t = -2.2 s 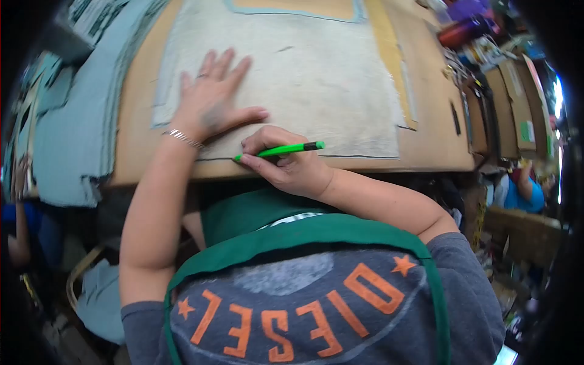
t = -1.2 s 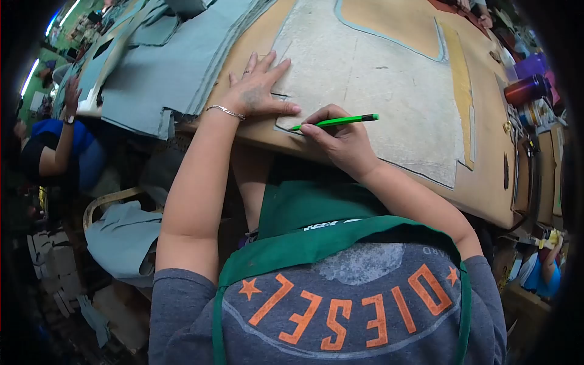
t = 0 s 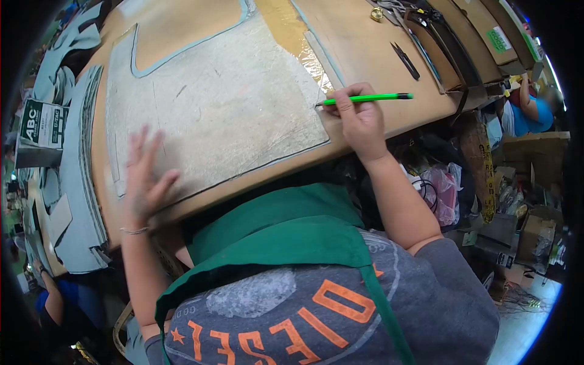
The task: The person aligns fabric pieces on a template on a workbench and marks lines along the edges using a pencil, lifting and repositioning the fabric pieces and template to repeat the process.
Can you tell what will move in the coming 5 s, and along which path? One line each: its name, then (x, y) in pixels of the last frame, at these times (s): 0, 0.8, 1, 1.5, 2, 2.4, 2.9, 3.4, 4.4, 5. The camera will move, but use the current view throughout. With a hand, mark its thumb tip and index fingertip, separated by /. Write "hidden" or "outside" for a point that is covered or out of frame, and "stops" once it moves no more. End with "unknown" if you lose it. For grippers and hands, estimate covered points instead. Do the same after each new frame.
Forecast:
green pencil: (364, 99) (367, 150) (381, 126) (356, 91) (377, 62) (95, 94) (93, 172) (94, 167) (110, 28) (89, 150)
left hand: (178, 173)/(159, 133) (311, 166)/(314, 135) (311, 167)/(314, 135) (311, 168)/(314, 136) (218, 101)/(209, 81) (151, 94)/(135, 85) (151, 94)/(135, 84) (147, 96)/(132, 84) (147, 94)/(133, 83) (141, 86)/(132, 80)
right hand: (338, 94)/(341, 96) (334, 139)/(340, 135) (343, 124)/(347, 122) (330, 92)/(334, 94) (362, 55)/(357, 56) (94, 116)/(101, 110) (100, 192)/(104, 182) (101, 186)/(104, 178) (109, 39)/(112, 36) (97, 171)/(98, 164)

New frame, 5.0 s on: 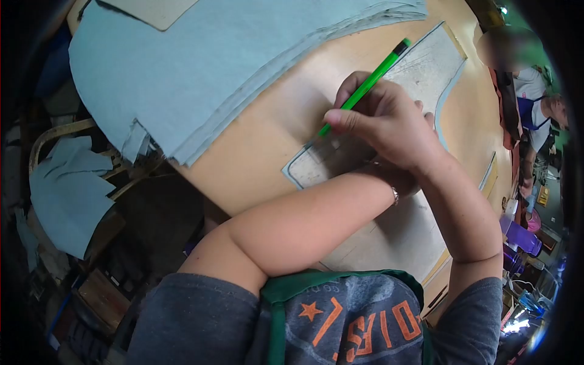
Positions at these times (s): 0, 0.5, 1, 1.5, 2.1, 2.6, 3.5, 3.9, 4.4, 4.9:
green pencil: (364, 89) (347, 106) (453, 36) (476, 26) (336, 103) (423, 51) (493, 127) (494, 122) (492, 70) (473, 35)
left hand: (437, 162)/(437, 123) (433, 170)/(436, 130) (428, 173)/(437, 135) (428, 172)/(436, 133) (430, 172)/(434, 129) (422, 167)/(430, 128) (427, 178)/(437, 136) (453, 65)/(454, 51) (458, 65)/(455, 48) (457, 64)/(456, 47)
right hand: (328, 118)/(337, 110) (312, 138)/(323, 131) (434, 33)/(436, 36) (458, 14)/(460, 17) (299, 145)/(313, 135) (397, 58)/(403, 59) (488, 110)/(486, 114) (490, 108)/(484, 110) (482, 54)/(477, 55) (458, 25)/(458, 29)

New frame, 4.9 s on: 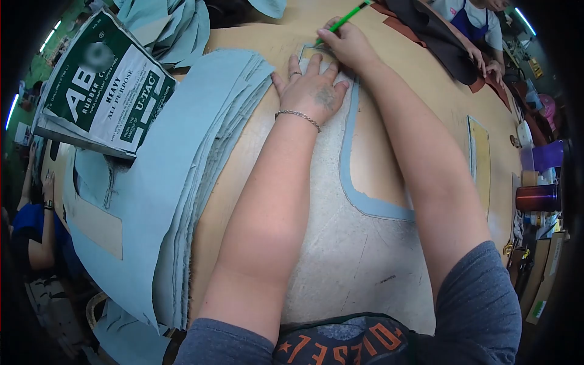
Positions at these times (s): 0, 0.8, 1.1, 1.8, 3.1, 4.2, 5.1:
green pencil: (342, 22) (344, 21) (395, 47) (364, 214) (482, 84) (371, 138) (495, 136)
right hand: (319, 31)/(325, 32) (322, 32)/(328, 35) (371, 45)/(371, 49) (345, 206)/(352, 199) (470, 76)/(468, 79) (344, 147)/(352, 143) (482, 139)/(481, 140)

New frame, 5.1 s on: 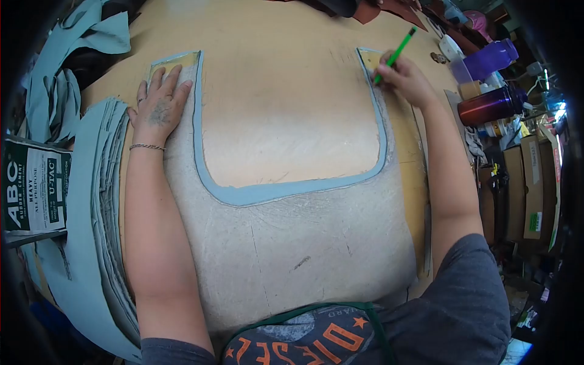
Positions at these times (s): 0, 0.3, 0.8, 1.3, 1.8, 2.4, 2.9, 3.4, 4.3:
green pencil: (395, 56) (394, 36) (249, 25) (195, 81) (404, 155) (405, 142) (390, 50) (392, 35) (422, 54)
left hand: (189, 84)/(175, 69) (189, 83)/(174, 68) (189, 86)/(175, 69) (187, 85)/(174, 68) (190, 85)/(172, 70) (400, 256)/(411, 225) (399, 253)/(404, 217) (400, 118)/(395, 106) (393, 103)/(380, 71)
right hand: (378, 66)/(379, 67) (379, 29)/(375, 32) (219, 39)/(224, 44) (184, 98)/(186, 88) (375, 171)/(374, 170) (390, 159)/(389, 159) (376, 61)/(375, 63) (373, 33)/(372, 38) (405, 49)/(402, 51)

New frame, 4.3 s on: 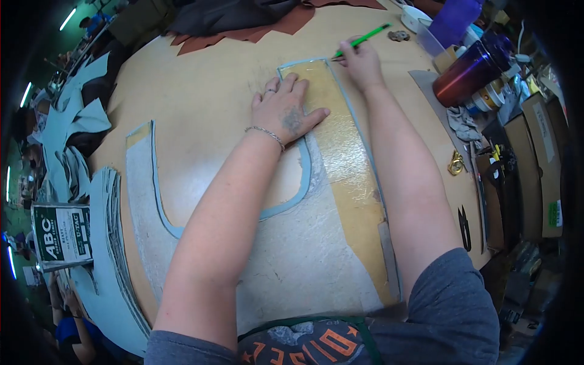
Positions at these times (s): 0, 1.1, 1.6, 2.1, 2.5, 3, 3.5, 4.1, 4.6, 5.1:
green pencil: (360, 40) (353, 50) (405, 178) (420, 258) (450, 289) (378, 86) (359, 74) (410, 199) (425, 338) (430, 286)
left hand: (322, 115)/(302, 84) (335, 139)/(315, 87) (348, 183)/(341, 155) (366, 244)/(354, 195) (367, 248)/(354, 199) (361, 201)/(346, 138) (356, 203)/(342, 142) (374, 267)/(371, 227) (373, 285)/(371, 237) (169, 305)/(153, 295)
right hand: (337, 44)/(339, 47) (334, 57)/(340, 57) (382, 175)/(387, 173) (397, 256)/(403, 252) (427, 287)/(428, 282) (358, 87)/(359, 86) (344, 77)/(347, 78) (392, 202)/(396, 196) (408, 339)/(412, 335) (424, 301)/(420, 293)

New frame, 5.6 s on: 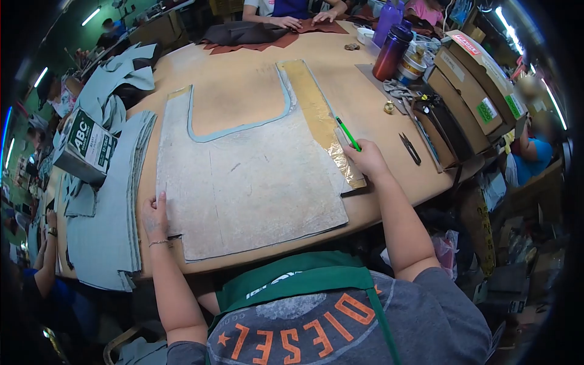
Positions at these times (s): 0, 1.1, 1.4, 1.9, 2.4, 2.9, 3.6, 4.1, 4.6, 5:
green pencil: (349, 136) (374, 145) (374, 144) (374, 146) (375, 144) (375, 143) (374, 142) (377, 140) (382, 135) (383, 135)
off-white U-shaped template: (251, 178) (271, 181) (273, 179) (271, 180) (271, 179) (271, 179) (270, 177) (268, 178) (281, 160) (293, 168)
light blue U-shaped fabric piece: (240, 129) (226, 134) (174, 199) (172, 205) (172, 204) (171, 204) (170, 201) (161, 224) hidden hidden
left hand: (163, 192)/(158, 198) (158, 194)/(157, 192) (147, 209)/(141, 211) (149, 209)/(144, 218) (148, 210)/(144, 219) (148, 210)/(144, 217) (148, 211)/(145, 219) (101, 214)/(106, 199) unknown
right hand: (345, 151)/(351, 151) (373, 156)/(382, 152) (373, 157)/(382, 154) (372, 156)/(382, 154) (372, 151)/(382, 150) (372, 152)/(382, 151) (372, 152)/(382, 152) (372, 150)/(383, 152) (373, 142)/(388, 141) (380, 142)/(394, 145)

